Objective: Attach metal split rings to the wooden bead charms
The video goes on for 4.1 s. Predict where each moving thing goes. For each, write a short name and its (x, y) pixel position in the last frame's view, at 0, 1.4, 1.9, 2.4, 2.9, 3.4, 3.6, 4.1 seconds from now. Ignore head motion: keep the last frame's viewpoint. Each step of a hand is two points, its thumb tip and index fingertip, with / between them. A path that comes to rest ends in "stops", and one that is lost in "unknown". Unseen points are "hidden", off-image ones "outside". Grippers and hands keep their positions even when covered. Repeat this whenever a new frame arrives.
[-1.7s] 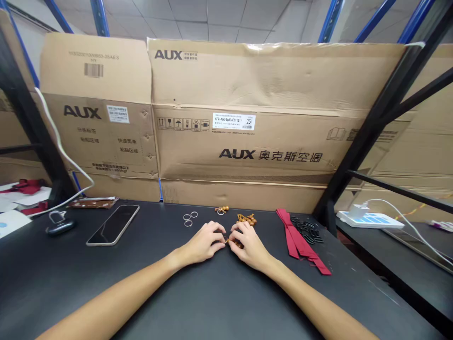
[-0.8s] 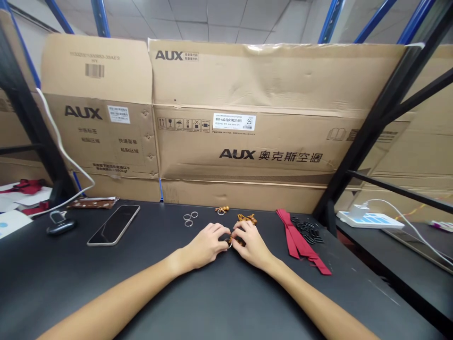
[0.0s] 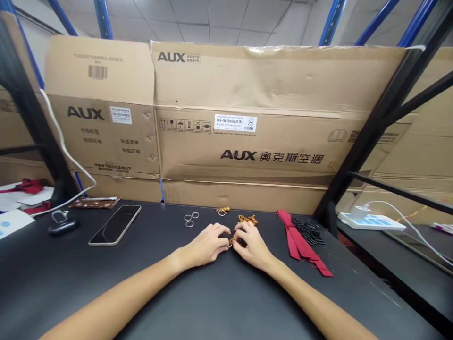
silver metal split ring: (231, 244) (220, 213) stops
wooden bead charm: (232, 241) (224, 216) stops
silver metal split ring: (189, 224) (189, 224) (189, 224) (198, 226) (207, 228) (216, 230) (219, 232) (223, 236)
wooden bead charm: hidden hidden hidden hidden (240, 228) (242, 231) (238, 235) (237, 238)
left hand: (228, 247)/(228, 250) (223, 241)/(222, 227) (223, 241)/(222, 227) (220, 238)/(214, 225) (222, 241)/(225, 230) (213, 230)/(215, 233) (214, 231)/(218, 235) (220, 238)/(223, 240)
right hand: (236, 241)/(236, 244) (229, 245)/(226, 230) (229, 244)/(226, 230) (233, 240)/(231, 230) (241, 232)/(239, 230) (242, 232)/(240, 231) (242, 236)/(234, 236) (238, 239)/(233, 238)

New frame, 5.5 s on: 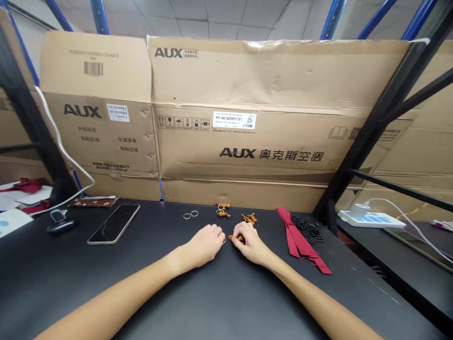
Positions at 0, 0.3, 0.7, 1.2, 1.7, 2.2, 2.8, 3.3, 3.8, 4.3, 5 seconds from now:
silver metal split ring: (224, 240) (224, 238) (225, 238) (226, 240) (226, 242) (225, 241) (225, 242) (226, 240) (226, 241) (225, 218) (225, 218)
wooden bead charm: (236, 238) (233, 238) (233, 239) (235, 240) (234, 241) (233, 240) (232, 240) (232, 238) (231, 238) (231, 213) (231, 213)
left hand: (222, 242)/(221, 245) (222, 238)/(221, 242) (224, 238)/(225, 243) (224, 239)/(225, 244) (227, 248)/(224, 244) (226, 245)/(223, 245) (225, 242)/(224, 245) (224, 242)/(224, 246) (225, 242)/(224, 246) (224, 242)/(226, 233) (225, 246)/(225, 227)
right hand: (235, 238)/(235, 240) (233, 239)/(234, 241) (231, 238)/(232, 242) (234, 239)/(235, 243) (232, 241)/(232, 243) (232, 239)/(233, 242) (232, 240)/(232, 242) (233, 237)/(234, 240) (233, 235)/(233, 236) (230, 243)/(226, 233) (228, 249)/(226, 228)

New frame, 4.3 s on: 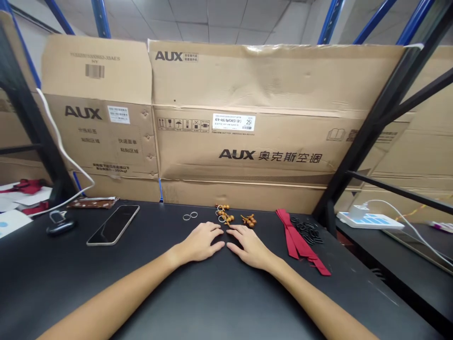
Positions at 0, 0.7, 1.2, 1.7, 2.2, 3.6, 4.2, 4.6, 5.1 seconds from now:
silver metal split ring: (193, 214) (193, 214) (193, 214) (193, 214) (193, 214) (193, 214) (193, 214) (192, 214) (200, 223)
wooden bead charm: (246, 220) (246, 220) (246, 220) (246, 220) (246, 220) (238, 231) (235, 236) stops
right hand: (229, 245)/(226, 234) (227, 251)/(225, 230) (227, 255)/(225, 229) (227, 257)/(225, 230) unknown

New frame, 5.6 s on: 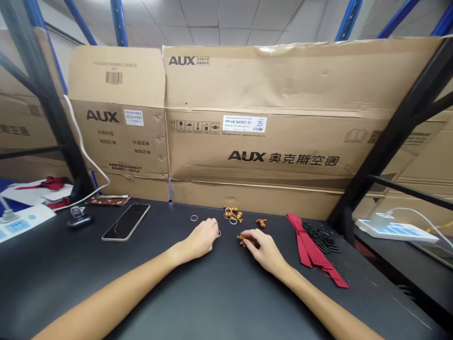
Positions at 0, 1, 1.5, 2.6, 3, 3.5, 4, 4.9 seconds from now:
silver metal split ring: (218, 233) (232, 241) (232, 243) (233, 243) (232, 244) (231, 246) (232, 247) (234, 249)
wooden bead charm: (242, 241) (237, 246) (238, 247) (236, 250) (233, 250) (235, 251) stops
left hand: (217, 233)/(217, 238) (231, 240)/(231, 248) (231, 240)/(230, 248) (232, 243)/(230, 251) (233, 243)/(229, 252) (232, 244)/(229, 251) (231, 244)/(230, 252) (232, 250)/(231, 255)
right hand: (246, 239)/(241, 237) (238, 243)/(236, 243) (239, 240)/(239, 247) (237, 244)/(238, 249) (236, 247)/(234, 250) (238, 246)/(231, 246) (239, 248)/(237, 253) (240, 250)/(240, 255)

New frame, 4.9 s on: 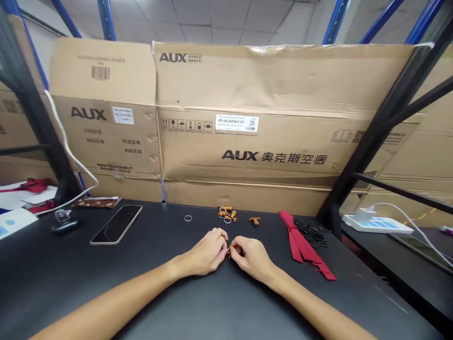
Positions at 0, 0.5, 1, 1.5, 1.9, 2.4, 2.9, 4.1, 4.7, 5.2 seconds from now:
wooden bead charm: (230, 253) (230, 251) (235, 248) (236, 250) (235, 251) (233, 251) (233, 254) (230, 259) (236, 244) (234, 245)
right hand: (234, 249)/(234, 254) (234, 247)/(233, 252) (233, 247)/(233, 251) (232, 244)/(231, 247) (232, 245)/(229, 243) (233, 245)/(232, 246) (234, 245)/(233, 249) (231, 246)/(228, 245) (233, 246)/(232, 249) (232, 246)/(229, 249)

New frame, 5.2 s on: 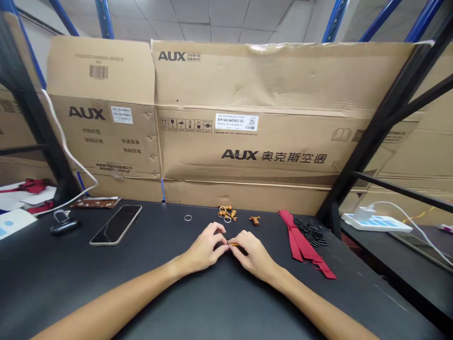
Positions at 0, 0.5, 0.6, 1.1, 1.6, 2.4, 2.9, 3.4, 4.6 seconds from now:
silver metal split ring: (229, 242) (230, 245) (228, 245) (230, 243) (230, 244) (221, 240) (209, 216) stops
wooden bead charm: (234, 245) (235, 249) (234, 249) (237, 242) (236, 241) (229, 236) (217, 216) stops
left hand: (228, 246)/(227, 249) (229, 251)/(228, 251) (229, 251)/(228, 252) (228, 248)/(229, 250) (228, 248)/(229, 252) (224, 248)/(221, 247) (219, 242)/(220, 232) (224, 252)/(227, 234) (215, 237)/(208, 226)
right hand: (232, 246)/(229, 248) (234, 242)/(232, 249) (232, 245)/(231, 251) (235, 242)/(233, 246) (235, 241)/(232, 246) (235, 244)/(240, 251) (234, 249)/(232, 230) unknown

